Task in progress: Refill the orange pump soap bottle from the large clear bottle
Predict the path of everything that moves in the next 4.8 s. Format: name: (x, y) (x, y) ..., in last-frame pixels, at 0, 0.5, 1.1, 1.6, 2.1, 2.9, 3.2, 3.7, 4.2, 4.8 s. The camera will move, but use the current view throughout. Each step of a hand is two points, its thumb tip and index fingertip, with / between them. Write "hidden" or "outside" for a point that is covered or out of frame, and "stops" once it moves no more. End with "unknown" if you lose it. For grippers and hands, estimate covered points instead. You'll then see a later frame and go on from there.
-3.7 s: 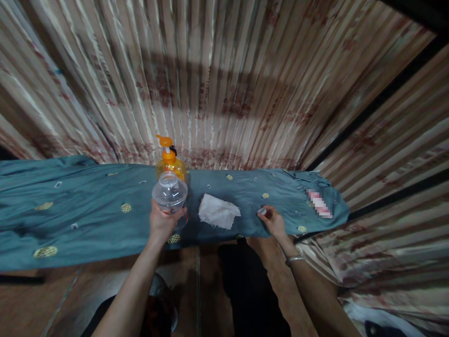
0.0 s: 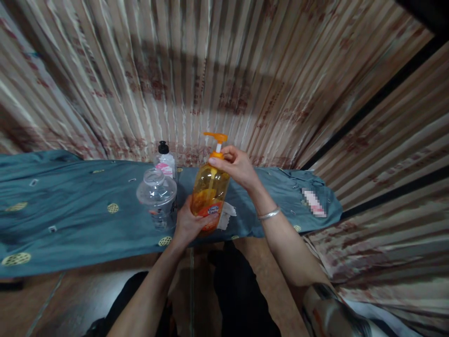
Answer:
orange pump with tube: (217, 155) (220, 156) (220, 157) (220, 157) (220, 157) (277, 106) (339, 79) (245, 167) (247, 185) (247, 184)
left hand: (218, 213)/(203, 197) (217, 213)/(203, 198) (217, 213)/(203, 198) (217, 213)/(203, 198) (216, 213)/(202, 198) (216, 214)/(202, 199) (215, 214)/(202, 199) (215, 216)/(202, 200) (212, 219)/(199, 202) (212, 221)/(200, 203)
right hand: (205, 160)/(215, 158) (204, 162)/(217, 161) (208, 161)/(214, 162) (208, 163)/(215, 163) (204, 165)/(216, 165) (266, 108)/(266, 110) (331, 74)/(325, 85) (245, 170)/(240, 161) (250, 186)/(242, 182) (241, 190)/(243, 175)

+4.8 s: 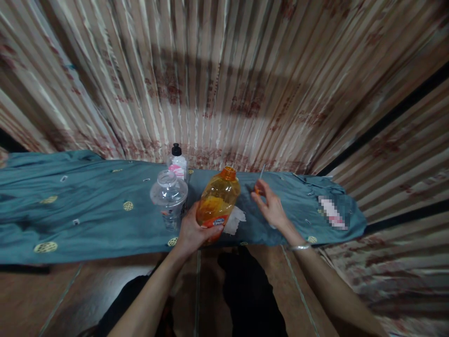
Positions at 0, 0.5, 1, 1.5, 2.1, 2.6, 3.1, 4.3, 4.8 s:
large clear plastic bottle: (170, 198) (170, 198) (170, 198) (170, 198) (170, 198) (183, 199) (180, 194) (200, 204) (210, 197)
orange soap bottle: (218, 201) (214, 203) (237, 192) (234, 192) (228, 194) (228, 194) (228, 195) (231, 191) (231, 191)
left hand: (221, 224)/(209, 206) (220, 231)/(201, 199) (206, 237)/(198, 220) (172, 221)/(145, 203) (177, 212)/(170, 207) (192, 222)/(177, 212) (197, 222)/(181, 208) (206, 234)/(192, 214) (176, 211)/(197, 208)
right hand: (251, 194)/(254, 179) (211, 234)/(203, 213) (228, 206)/(230, 193) (224, 203)/(231, 193) (219, 206)/(227, 195) stops

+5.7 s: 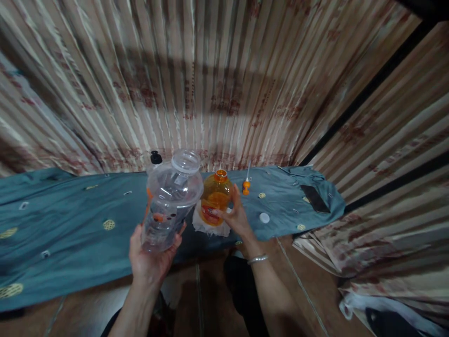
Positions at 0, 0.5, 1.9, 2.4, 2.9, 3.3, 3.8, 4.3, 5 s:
large clear plastic bottle: (170, 203) (162, 210) hidden hidden (162, 212) (164, 210) (160, 212) (158, 212) (155, 213)
left hand: (145, 221)/(157, 210) (136, 229)/(143, 219) unknown
right hand: (210, 211)/(231, 184) (204, 209)/(215, 194) (206, 210)/(218, 190) (210, 209)/(220, 193) (207, 208)/(215, 193) stops

